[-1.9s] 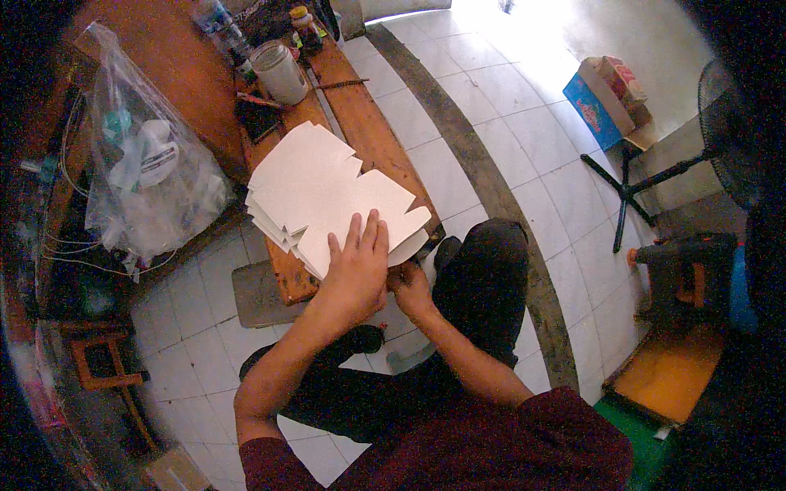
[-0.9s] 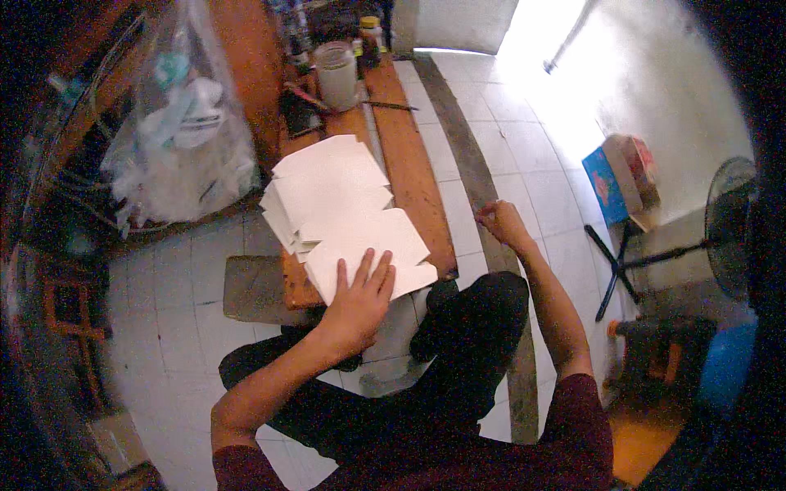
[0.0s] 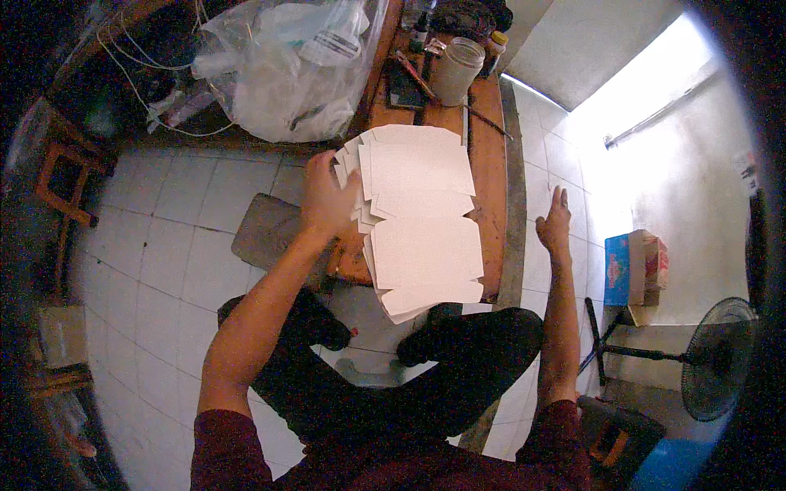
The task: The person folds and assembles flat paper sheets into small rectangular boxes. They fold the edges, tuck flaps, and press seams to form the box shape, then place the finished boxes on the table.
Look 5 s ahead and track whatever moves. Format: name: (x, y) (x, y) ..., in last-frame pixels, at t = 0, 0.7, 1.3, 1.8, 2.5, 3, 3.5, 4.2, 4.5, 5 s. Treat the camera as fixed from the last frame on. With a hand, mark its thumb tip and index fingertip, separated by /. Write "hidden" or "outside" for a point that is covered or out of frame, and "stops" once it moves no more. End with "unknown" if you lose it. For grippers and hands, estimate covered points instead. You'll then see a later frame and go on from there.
stack of flat paper box blanks: (415, 218) (355, 264) (278, 226) (290, 227) (297, 223) stops
orange, yellow and green printed paper box: hidden hidden hidden hidden hidden (276, 215) (213, 206) (446, 235) (449, 248) (494, 202)
long brown and pink stick packet: (489, 122) (489, 122) (489, 122) (489, 122) (489, 122) (484, 134) (533, 426) (472, 387) stops
left hand: (359, 176)/(339, 159) (313, 238)/(299, 219) (265, 211)/(251, 191) (265, 215)/(259, 199) (271, 216)/(259, 200) (253, 201)/(246, 192) (162, 222)/(151, 220) (377, 225)/(370, 213) (401, 250)/(394, 237) (381, 200)/(377, 183)
right hand: (539, 210)/(549, 193) (381, 292)/(402, 260) (394, 324)/(394, 310) (403, 337)/(403, 323) (498, 246)/(499, 232) (492, 145)/(495, 143) (550, 376)/(549, 363) (552, 245)/(533, 222) (494, 261)/(491, 246) (535, 207)/(533, 197)

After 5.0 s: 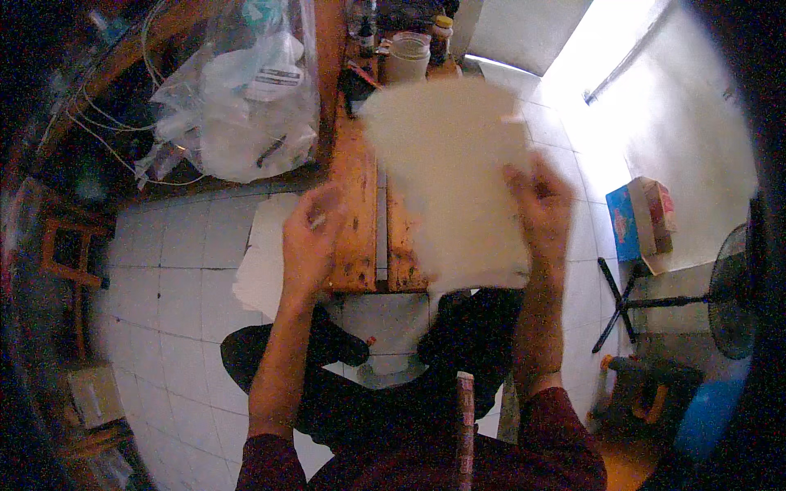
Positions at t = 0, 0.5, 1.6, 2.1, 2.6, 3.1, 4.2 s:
orange, yellow and green printed paper box: (457, 184) (377, 163) (364, 301) (386, 276) (389, 287) (394, 287) (386, 283)
left hand: (344, 208)/(340, 193) (355, 214)/(358, 209) (313, 313)/(288, 283) (384, 242)/(377, 236) (397, 258)/(392, 248) (397, 260)/(395, 248) (400, 263)/(399, 248)
right hand: (500, 179)/(498, 169) (386, 231)/(381, 213) (429, 278)/(422, 270) (417, 230)/(419, 235) (412, 247)/(415, 257) (413, 248)/(414, 259) (409, 252)/(409, 258)

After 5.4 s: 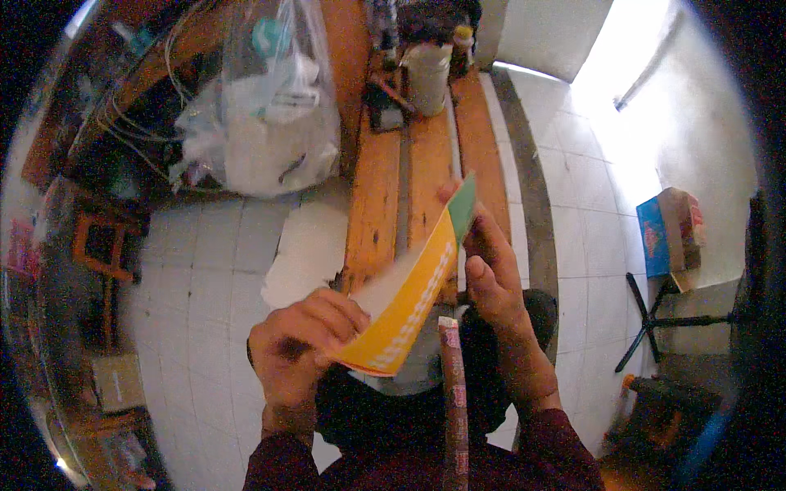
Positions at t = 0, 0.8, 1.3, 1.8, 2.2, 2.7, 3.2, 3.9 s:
orange, yellow and green printed paper box: (403, 295) (433, 308) (440, 301) (441, 269) (395, 250) (346, 288) (316, 300) (358, 299)
left hand: (334, 359)/(334, 339) (392, 313)/(385, 300) (408, 335)/(424, 311) (403, 326)/(409, 306) (428, 355)/(430, 339) (385, 312)/(363, 287) (388, 314)/(376, 301) (409, 329)/(401, 313)
right hand: (455, 258)/(452, 205) (422, 335)/(420, 337) (439, 330)/(432, 341) (455, 308)/(458, 297) (438, 322)/(447, 302) (436, 339)/(431, 335) (440, 314)/(445, 307) (427, 340)/(434, 333)

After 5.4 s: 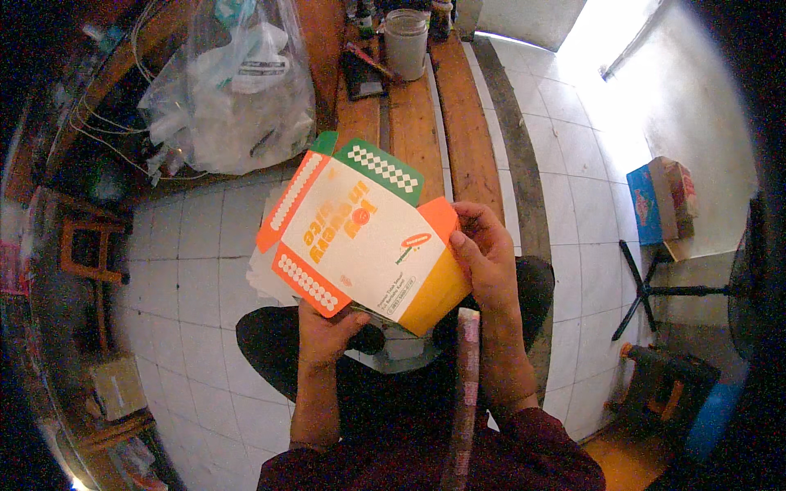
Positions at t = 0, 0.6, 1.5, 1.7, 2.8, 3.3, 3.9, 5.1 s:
orange, yellow and green printed paper box: (362, 236) (363, 266) (383, 296) (384, 283) (414, 315) (433, 243) (437, 224) (446, 268)
left hand: (367, 315)/(340, 272) (275, 287)/(252, 261) (388, 311)/(392, 306) (390, 314)/(392, 314) (404, 302)/(404, 253) (387, 271)/(386, 259) (412, 283)/(409, 258) (395, 317)/(400, 300)
right hand: (453, 233)/(450, 208) (437, 294)/(436, 262) (415, 323)/(420, 314) (418, 327)/(427, 320) (444, 324)/(430, 312) (455, 255)/(455, 228) (435, 286)/(438, 295) (509, 250)/(508, 211)

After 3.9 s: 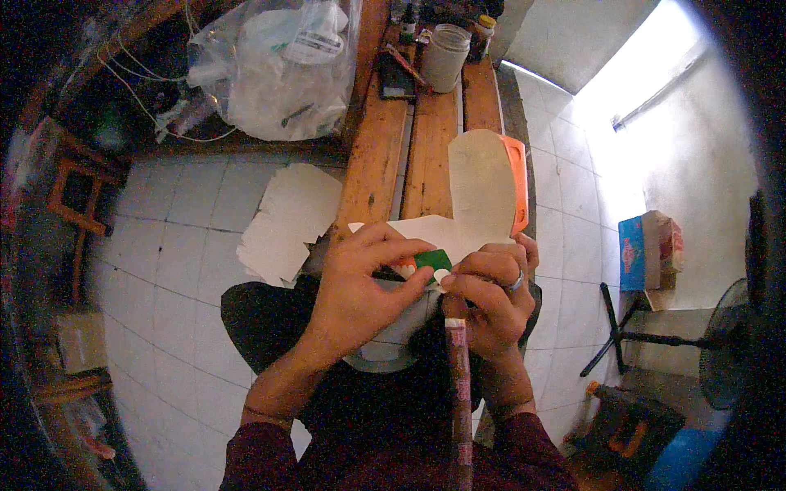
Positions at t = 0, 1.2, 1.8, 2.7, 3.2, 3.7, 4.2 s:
orange, yellow and green printed paper box: (461, 221) (462, 262) (349, 260) (391, 260) (390, 272) (372, 252) (397, 229)
left hand: (424, 273)/(427, 249) (403, 304)/(410, 288) (358, 262)/(359, 246) (406, 268)/(406, 245) (411, 272)/(418, 251) (404, 272)/(405, 250) (396, 259)/(394, 241)
right hand: (448, 279)/(453, 286) (524, 254)/(526, 221) (406, 315)/(411, 296) (429, 281)/(440, 271) (435, 275)/(445, 270) (420, 278)/(425, 260) (402, 271)/(422, 218)

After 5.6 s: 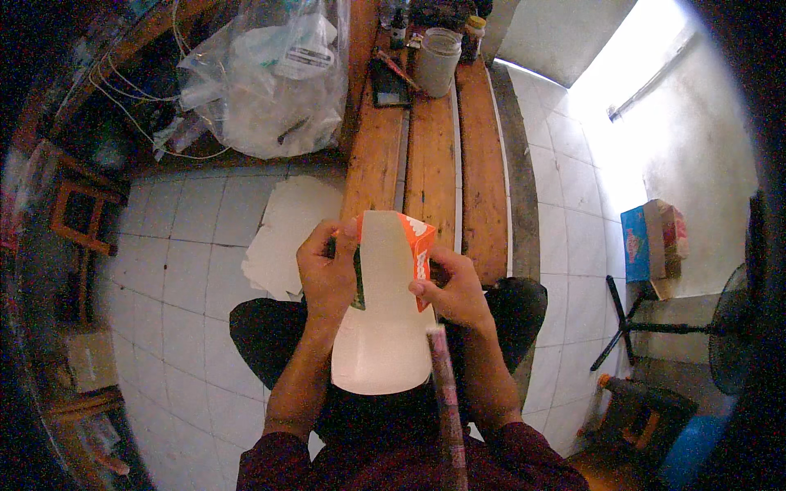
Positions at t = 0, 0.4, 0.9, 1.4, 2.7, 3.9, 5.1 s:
orange, yellow and green printed paper box: (386, 301) (386, 280) (394, 287) (416, 319) (402, 361) (391, 298) (393, 169)
left hand: (353, 221)/(354, 231) (395, 258)/(390, 257) (417, 275)/(408, 255) (378, 260)/(392, 250) (293, 301)/(326, 286) (330, 272)/(312, 221) (290, 281)/(289, 254)
right hand: (407, 284)/(407, 259) (379, 285)/(395, 236) (401, 282)/(406, 260) (451, 243)/(428, 241) (467, 407)/(451, 348) (458, 349)/(435, 306) (453, 200)/(416, 159)

